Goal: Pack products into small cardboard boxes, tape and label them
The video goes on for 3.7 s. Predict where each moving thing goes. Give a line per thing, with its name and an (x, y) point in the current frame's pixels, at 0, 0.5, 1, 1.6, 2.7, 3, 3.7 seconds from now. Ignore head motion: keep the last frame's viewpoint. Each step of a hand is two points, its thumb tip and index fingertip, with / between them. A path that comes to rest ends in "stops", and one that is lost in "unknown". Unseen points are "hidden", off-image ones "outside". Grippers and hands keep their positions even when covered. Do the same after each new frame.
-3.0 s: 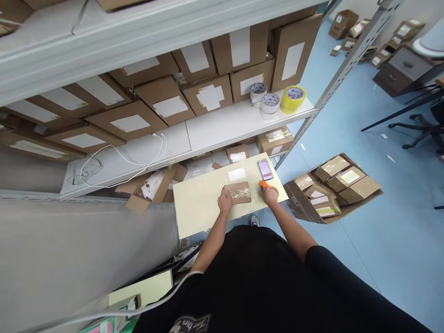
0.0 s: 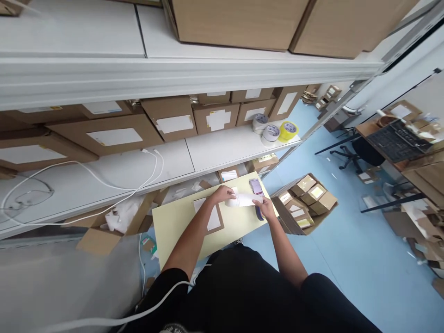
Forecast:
white adhesive label: (246, 200) (247, 202) (243, 208) (245, 208) (203, 207) (215, 205) (248, 214)
left hand: (237, 198)/(234, 199) (240, 200)/(236, 202) (237, 205)/(236, 206) (233, 198)/(231, 188) (211, 216)/(209, 211) (223, 214)/(219, 209) (244, 210)/(244, 209)
right hand: (253, 200)/(254, 202) (254, 201)/(254, 200) (251, 207)/(250, 207) (248, 211)/(251, 205) (222, 220)/(222, 218) (234, 216)/(234, 216) (254, 215)/(253, 215)

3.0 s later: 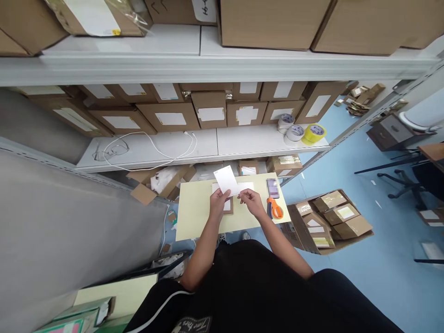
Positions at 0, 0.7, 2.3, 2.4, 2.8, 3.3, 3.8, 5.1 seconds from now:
white adhesive label: (226, 181) (253, 196) (109, 226) (112, 226) (164, 208) (210, 200) (221, 201) (220, 201)
left hand: (231, 190)/(229, 187) (249, 191)/(251, 193) (93, 230)/(108, 224) (98, 229)/(112, 224) (171, 210)/(175, 207) (205, 209)/(202, 207) (213, 212)/(211, 210) (213, 211)/(206, 212)
right hand: (240, 194)/(240, 196) (257, 197)/(257, 199) unknown

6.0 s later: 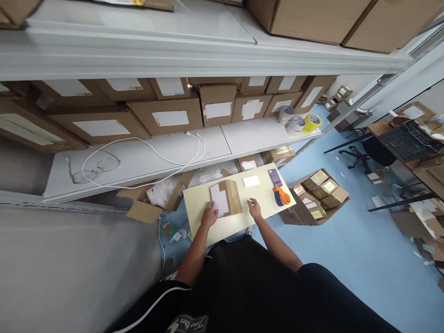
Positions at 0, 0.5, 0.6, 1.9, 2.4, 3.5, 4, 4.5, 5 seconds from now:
small taped cardboard box: (225, 199) (224, 196) (228, 193) (272, 210) stops
orange and blue tape dispenser: (281, 196) (281, 196) (281, 196) (281, 196) (281, 196) (281, 195) (290, 180) (295, 177) (283, 189)
left hand: (219, 208)/(217, 202) (224, 207)/(219, 198) (227, 205)/(222, 195) (348, 188)/(344, 183) (331, 185)/(326, 180) (267, 192)/(263, 189) (276, 177)/(272, 173) (297, 180)/(297, 175) (283, 184)/(281, 186)
right hand: (248, 200)/(248, 200) (231, 208)/(231, 206) (235, 206)/(235, 204) unknown

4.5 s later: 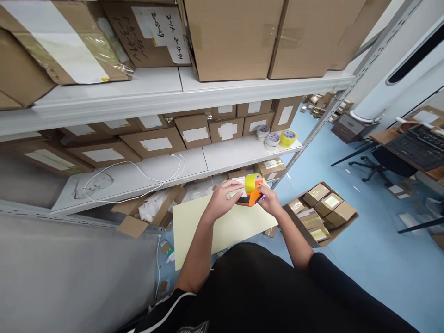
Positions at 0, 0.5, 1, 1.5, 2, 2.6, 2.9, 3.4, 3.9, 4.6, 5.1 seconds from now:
orange and blue tape dispenser: (250, 191) (238, 202) (230, 205) (248, 195) (274, 185) (286, 187) (281, 188) (275, 183) (258, 191) (251, 158) (247, 150)
left hand: (243, 193)/(246, 188) (233, 197)/(233, 199) (224, 196)/(226, 197) (240, 182)/(244, 189) (272, 174)/(271, 178) (282, 175)/(279, 174) (278, 176)/(279, 178) (273, 177)/(273, 178) (256, 183)/(253, 182) (236, 192)/(225, 179) (229, 201)/(220, 190)
right hand: (251, 198)/(254, 198) (240, 208)/(245, 208) (232, 212)/(235, 210) (251, 204)/(253, 200) (275, 196)/(274, 188) (287, 197)/(286, 190) (282, 197)/(280, 190) (272, 194)/(270, 188) (262, 198)/(259, 193) (254, 165)/(254, 156) (250, 153)/(249, 145)

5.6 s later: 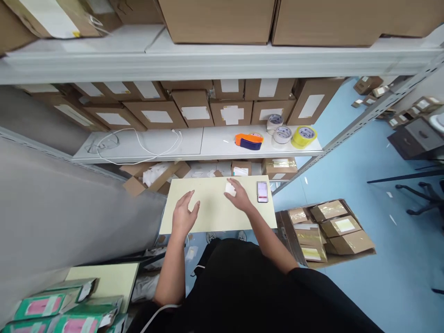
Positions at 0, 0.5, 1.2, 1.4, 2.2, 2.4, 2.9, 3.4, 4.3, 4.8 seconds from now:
green product box: hidden outside outside outside outside outside outside (54, 318) (157, 230) (199, 201)
left hand: (198, 202)/(196, 191) (175, 227)/(165, 214) outside outside outside outside outside outside (151, 246)/(148, 235) (194, 212)/(185, 196)
right hand: (226, 193)/(226, 179) (209, 198)/(211, 188) (86, 322)/(88, 300) outside/(52, 332) outside/(44, 325) outside/(45, 331) outside outside (149, 249)/(150, 235) (198, 212)/(199, 197)

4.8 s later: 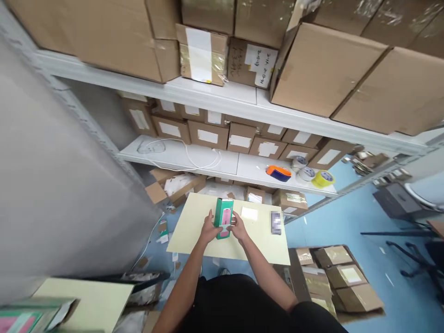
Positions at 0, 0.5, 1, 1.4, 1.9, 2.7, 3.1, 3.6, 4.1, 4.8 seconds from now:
green product box: (224, 218) (224, 219) (221, 225) (222, 219) (220, 223) (218, 223) (218, 225) (219, 224) (218, 222) (218, 229)
pink tape dispenser: hidden hidden hidden hidden hidden hidden (223, 221) (226, 204) (230, 213) (235, 220)
left hand: (222, 229)/(213, 210) (220, 228)/(221, 215) (218, 229)/(223, 220) (220, 213)/(220, 206) (216, 225)/(223, 216) (217, 229)/(223, 216) (217, 231)/(222, 216) (216, 230)/(220, 216) (214, 234)/(219, 211) (239, 215)/(236, 209)
right hand: (228, 228)/(228, 214) (222, 226)/(225, 222) (219, 235)/(225, 223) (217, 235)/(223, 224) (219, 224)/(225, 224) (224, 225)/(224, 221) (217, 228)/(223, 222) (228, 205)/(238, 198) (233, 209)/(246, 200) (238, 230)/(243, 211)

